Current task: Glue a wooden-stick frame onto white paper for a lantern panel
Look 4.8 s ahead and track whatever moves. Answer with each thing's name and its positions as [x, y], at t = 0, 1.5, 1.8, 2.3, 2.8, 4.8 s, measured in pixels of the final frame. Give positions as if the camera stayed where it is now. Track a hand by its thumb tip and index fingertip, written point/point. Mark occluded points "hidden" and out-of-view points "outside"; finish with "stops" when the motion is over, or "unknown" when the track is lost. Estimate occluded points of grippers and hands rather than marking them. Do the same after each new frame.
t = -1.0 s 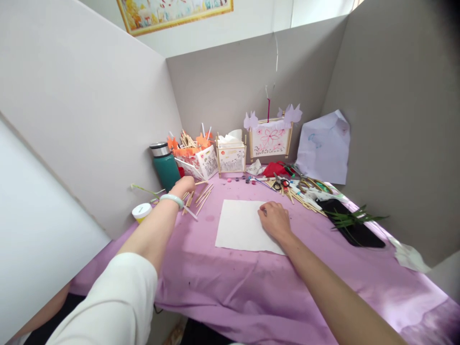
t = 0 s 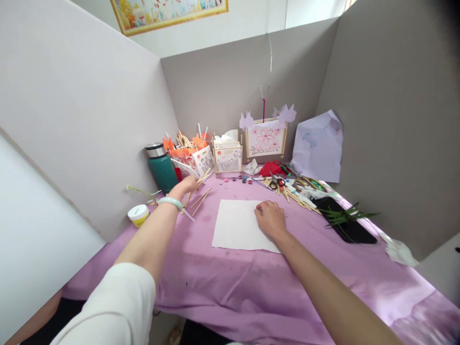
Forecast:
thin wooden stick: hidden hidden hidden hidden [205, 191] [225, 229]
thin wooden stick: hidden hidden hidden hidden [205, 191] [216, 202]
thin wooden stick: hidden hidden hidden hidden [205, 191] [216, 202]
right hand: [257, 209]/[257, 210] [257, 210]/[257, 210] [257, 210]/[257, 210] [257, 210]/[257, 210] [258, 209]/[257, 210] [225, 223]/[227, 229]

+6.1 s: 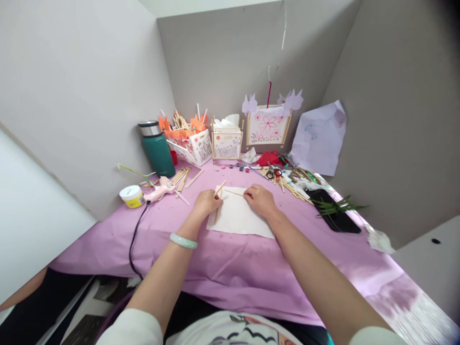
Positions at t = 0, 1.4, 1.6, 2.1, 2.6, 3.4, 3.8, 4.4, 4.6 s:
thin wooden stick: [217, 211] [217, 211] [217, 211] [217, 211] [217, 211] [217, 211] [217, 211] [221, 200] [221, 200]
right hand: [245, 194]/[244, 197] [244, 190]/[243, 192] [243, 190]/[241, 192] [242, 190]/[241, 191] [241, 190]/[239, 191] [266, 180]/[264, 182] [256, 189]/[254, 191] [250, 191]/[249, 193] [249, 191]/[248, 193]

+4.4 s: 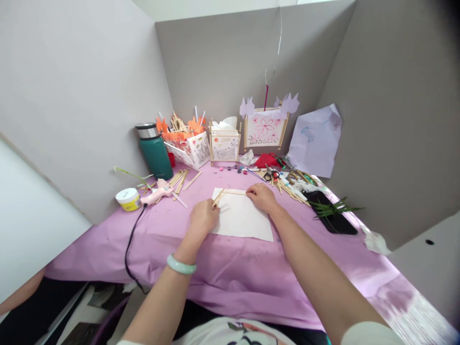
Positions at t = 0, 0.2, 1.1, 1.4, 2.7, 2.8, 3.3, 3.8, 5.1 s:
thin wooden stick: [217, 198] [218, 199] [220, 199] [221, 199] [198, 187] [202, 187] [248, 209] [239, 220] [230, 228]
thin wooden stick: [217, 198] [218, 199] [219, 197] [220, 197] [198, 187] [202, 187] [226, 207] [224, 208] [211, 212]
left hand: [215, 208]/[214, 208] [214, 207]/[214, 209] [215, 207]/[213, 209] [214, 208]/[213, 209] [202, 193]/[205, 199] [208, 193]/[212, 203] [230, 217]/[233, 225] [223, 214]/[226, 219] [209, 226]/[210, 226]
right hand: [248, 193]/[247, 195] [247, 193]/[246, 195] [246, 192]/[245, 194] [249, 190]/[248, 193] [244, 189]/[243, 189] [239, 188]/[237, 191] [263, 204]/[261, 201] [251, 223]/[247, 221] [244, 226]/[244, 229]

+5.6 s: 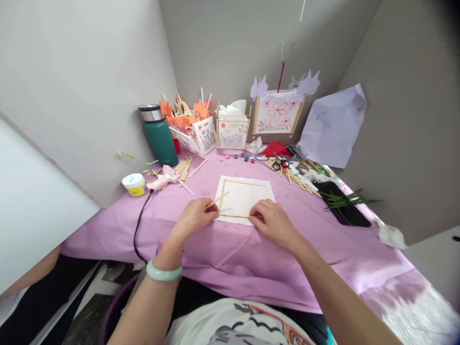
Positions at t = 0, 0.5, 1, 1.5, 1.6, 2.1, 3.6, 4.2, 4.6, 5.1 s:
thin wooden stick: [245, 183] [245, 183] [245, 183] [245, 183] [245, 183] [245, 183] [259, 184] [260, 183] [251, 181] [251, 181]
thin wooden stick: [237, 217] [237, 216] [242, 217] [246, 217] [245, 217] [245, 217] [248, 217] [248, 217] [261, 218] [261, 219]
thin wooden stick: [218, 199] [218, 199] [217, 200] [217, 187] [216, 186] [209, 186] [272, 198] stops
left hand: [217, 213]/[217, 214] [217, 213]/[217, 213] [216, 213]/[216, 214] [214, 194]/[214, 198] [214, 191]/[217, 195] [213, 187]/[214, 188] [247, 181]/[249, 182] [248, 189]/[249, 190] [255, 212]/[255, 212] [255, 215]/[256, 218]
right hand: [252, 216]/[253, 219] [253, 216]/[253, 218] [259, 209]/[258, 211] [276, 217]/[274, 220] [276, 218]/[274, 221] [275, 218]/[274, 223] [278, 208]/[276, 216] [276, 207]/[276, 215] stops

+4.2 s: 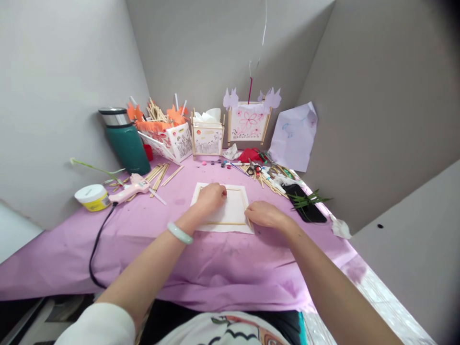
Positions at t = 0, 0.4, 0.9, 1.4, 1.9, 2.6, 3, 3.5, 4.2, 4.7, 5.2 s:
thin wooden stick: [233, 190] [221, 189] stops
thin wooden stick: [224, 224] [236, 224] [236, 225] [236, 225] [236, 226] [220, 225] stops
left hand: [223, 196]/[225, 197] [230, 219]/[230, 218] [229, 222]/[231, 224] [230, 223]/[231, 224] [230, 223]/[231, 225] [220, 201]/[221, 203] [199, 182]/[203, 181] [198, 187]/[201, 186] stops
right hand: [249, 212]/[250, 220] [248, 212]/[250, 218] [248, 211]/[249, 217] [246, 211]/[247, 215] [245, 211]/[247, 216] [250, 204]/[251, 211] [246, 186]/[242, 186] stops

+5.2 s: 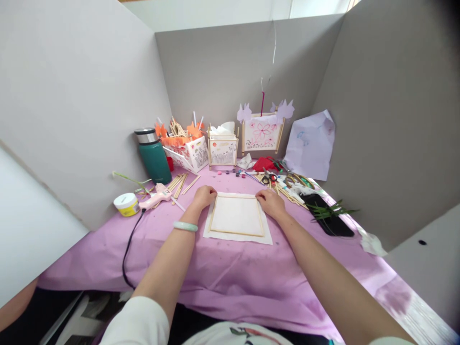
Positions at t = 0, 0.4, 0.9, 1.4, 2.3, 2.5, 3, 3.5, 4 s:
right hand: [259, 196]/[256, 198] [259, 196]/[257, 198] [258, 191]/[255, 191] [244, 194]/[242, 195] stops

